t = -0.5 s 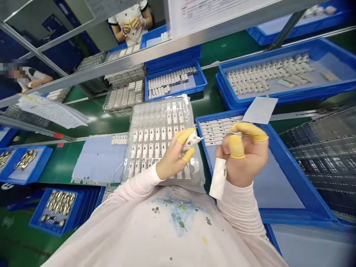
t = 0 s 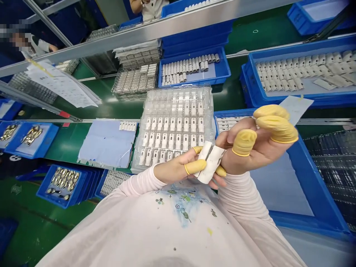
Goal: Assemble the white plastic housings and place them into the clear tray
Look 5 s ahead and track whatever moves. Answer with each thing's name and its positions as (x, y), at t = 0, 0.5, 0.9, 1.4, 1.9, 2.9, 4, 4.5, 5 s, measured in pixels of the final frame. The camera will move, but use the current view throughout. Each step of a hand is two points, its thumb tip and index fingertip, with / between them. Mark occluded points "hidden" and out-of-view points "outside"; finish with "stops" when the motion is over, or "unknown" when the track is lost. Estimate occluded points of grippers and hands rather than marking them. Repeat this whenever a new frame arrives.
white plastic housing: (202, 157) (191, 168) (182, 175) (183, 179) (179, 162) (178, 159) (179, 157) (182, 153) (184, 147)
white plastic housing: (211, 165) (200, 169) (192, 181) (193, 185) (195, 169) (189, 162) (190, 159) (192, 155) (194, 148)
left hand: (209, 163)/(216, 159) (193, 183)/(201, 173) (182, 190)/(193, 180) (181, 193)/(194, 180) (183, 175)/(187, 159) (173, 156)/(185, 156) (178, 156)/(178, 152) (177, 148)/(183, 145) (178, 140)/(179, 134)

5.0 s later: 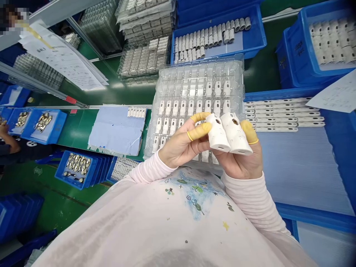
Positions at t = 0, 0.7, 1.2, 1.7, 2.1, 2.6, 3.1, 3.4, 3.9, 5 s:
white plastic housing: (217, 133) (217, 127) (214, 136) (209, 153) (192, 88) (193, 85) (193, 90) stops
white plastic housing: (236, 134) (234, 128) (233, 136) (230, 151) (218, 76) (203, 85) (201, 89) stops
left hand: (211, 124)/(209, 118) (199, 124)/(213, 115) (206, 125)/(210, 118) (212, 139)/(208, 128) (191, 83)/(189, 74) (190, 88)/(193, 82) (188, 88)/(192, 83) stops
right hand: (242, 120)/(225, 130) (233, 119)/(236, 119) (241, 122)/(236, 133) (242, 142)/(227, 144) (211, 79)/(217, 60) (199, 88)/(200, 79) (258, 108)/(263, 109) (253, 110)/(253, 111) (245, 125)/(253, 126) (245, 126)/(254, 126)

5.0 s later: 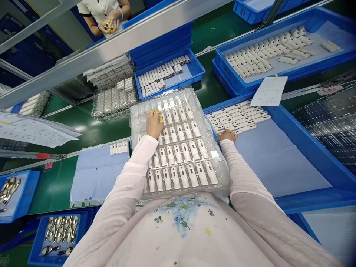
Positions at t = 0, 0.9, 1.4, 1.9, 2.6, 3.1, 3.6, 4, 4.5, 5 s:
white plastic housing: hidden (220, 130) (201, 122) (186, 159) (191, 170) (194, 185) (195, 193) (192, 191) (180, 179) (180, 176)
white plastic housing: hidden hidden (213, 144) (199, 188) (200, 164) (207, 193) (208, 204) (206, 199) (196, 182) (194, 178)
left hand: (158, 118)/(161, 114) (157, 117)/(160, 112) (191, 133)/(190, 117) (194, 180)/(198, 156) (206, 188)/(200, 160) (200, 196)/(204, 178) (204, 213)/(207, 184) (200, 200)/(202, 185) (193, 187)/(186, 166) (182, 183)/(184, 167)
right hand: (218, 133)/(224, 131) (214, 124)/(218, 123) (207, 122)/(215, 118) (185, 160)/(201, 152) (183, 165)/(197, 153) (194, 213)/(185, 188) (197, 217)/(182, 200) (191, 209)/(178, 190) (193, 180)/(189, 176) (195, 172)/(198, 162)

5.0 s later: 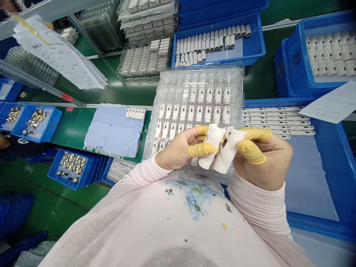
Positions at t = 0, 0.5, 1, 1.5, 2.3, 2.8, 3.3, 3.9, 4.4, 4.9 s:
white plastic housing: (211, 146) (214, 143) (218, 144) (218, 143) (219, 147) (214, 142) (221, 135) (222, 127) (221, 128) (217, 150)
white plastic housing: (229, 151) (231, 147) (235, 148) (234, 147) (236, 150) (233, 144) (241, 137) (243, 133) (242, 132) (236, 147)
left hand: (218, 150)/(214, 141) (213, 140)/(219, 139) (214, 139)/(218, 141) (213, 139)/(216, 137) (214, 140)/(216, 141) (215, 130)/(213, 120) (205, 122)/(213, 117) (198, 125)/(207, 117) (199, 126)/(213, 118) (216, 133)/(213, 129)
right hand: (237, 143)/(239, 138) (245, 132)/(236, 134) (248, 133)/(233, 133) (253, 134)/(232, 135) (244, 148)/(228, 139) (245, 132)/(229, 145) (247, 118)/(231, 122) (232, 120)/(231, 121) (234, 120)/(228, 122) (244, 130)/(226, 133)

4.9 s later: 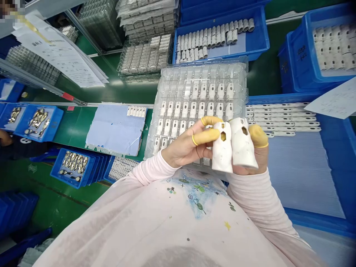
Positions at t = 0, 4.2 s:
white plastic housing: (222, 147) (223, 80)
white plastic housing: (243, 143) (232, 80)
left hand: (221, 129)/(217, 125) (196, 159)/(232, 152)
right hand: (251, 125)/(231, 129) (255, 128)/(261, 129)

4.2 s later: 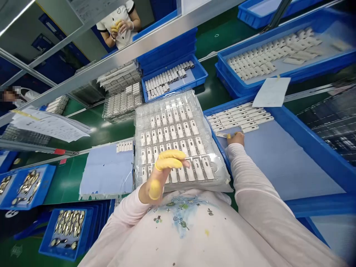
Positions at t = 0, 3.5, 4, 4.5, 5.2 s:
white plastic housing: (223, 136) (281, 130) hidden hidden (246, 146)
white plastic housing: hidden hidden (242, 80) (258, 74) (217, 148)
left hand: (153, 181)/(178, 167) (244, 82)/(237, 83) (253, 80)/(248, 78) (258, 81)/(257, 77) (227, 154)/(210, 144)
right hand: (227, 132)/(233, 131) (275, 127)/(268, 127) unknown

